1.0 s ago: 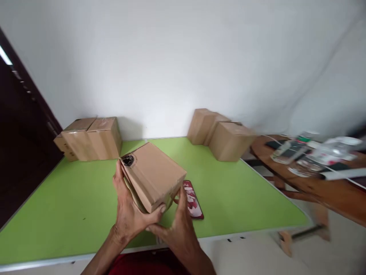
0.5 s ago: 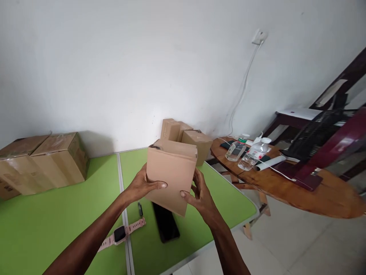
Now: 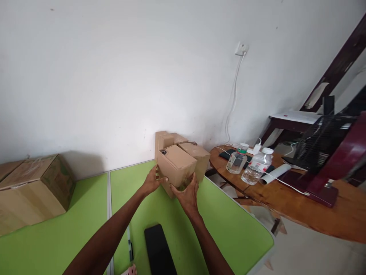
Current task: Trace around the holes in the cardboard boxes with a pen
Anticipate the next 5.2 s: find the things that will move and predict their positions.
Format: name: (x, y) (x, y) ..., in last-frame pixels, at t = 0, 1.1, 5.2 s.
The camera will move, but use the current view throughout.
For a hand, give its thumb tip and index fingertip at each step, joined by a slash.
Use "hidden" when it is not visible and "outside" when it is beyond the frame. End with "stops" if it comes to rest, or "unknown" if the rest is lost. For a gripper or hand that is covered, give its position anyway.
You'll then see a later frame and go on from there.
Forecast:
plain brown cardboard box: (176, 168) (164, 177) (164, 177)
coconut-print cardboard box marked 2422: (37, 191) (37, 191) outside
left hand: (172, 180)/(160, 165) (129, 218)/(130, 201) outside
right hand: (170, 182)/(193, 172) (124, 187)/(130, 180) (75, 239)/(71, 230)

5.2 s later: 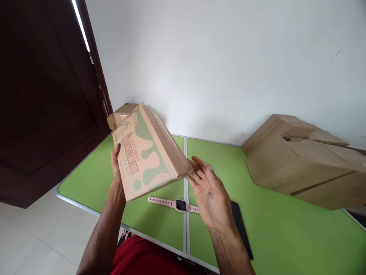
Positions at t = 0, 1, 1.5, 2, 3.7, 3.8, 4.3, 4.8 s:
coconut-print cardboard box marked 2422: (150, 153) (168, 155) (186, 166) (192, 155) (193, 161) (195, 160) (182, 171) (186, 173)
right hand: (209, 162)/(192, 157) (211, 164)/(189, 158) (217, 173)/(205, 156) (193, 183)/(202, 155) (241, 156)/(223, 144) (237, 154)/(221, 135) (207, 149)/(190, 128) (192, 147)/(187, 128)

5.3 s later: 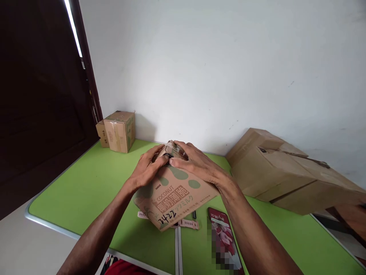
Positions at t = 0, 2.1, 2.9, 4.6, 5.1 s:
coconut-print cardboard box marked 2422: (173, 189) (167, 185) (167, 188) (166, 186) (169, 188)
black and clear pen: (194, 214) (194, 214) (205, 181) (255, 162) (196, 188)
left hand: (167, 155)/(171, 147) (158, 170)/(146, 143) (163, 171)/(148, 142) (158, 166)/(145, 144) (163, 169)/(147, 144)
right hand: (168, 159)/(167, 147) (186, 193)/(187, 190) (169, 165)/(167, 161) (214, 152)/(201, 159) (189, 190)/(193, 188)

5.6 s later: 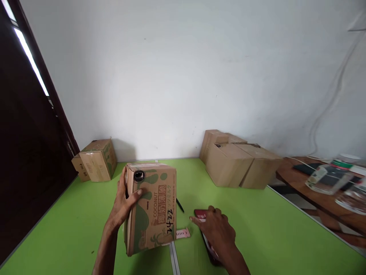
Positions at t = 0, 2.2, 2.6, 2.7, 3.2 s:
coconut-print cardboard box marked 2422: (150, 208) hidden (140, 214) (149, 204) (152, 205)
smartphone: (209, 237) (144, 188) (147, 194) (173, 192) (202, 215)
right hand: (194, 215)/(204, 214) (163, 178)/(143, 184) (171, 182)/(148, 191) (196, 184)/(173, 185) (202, 204)/(198, 215)

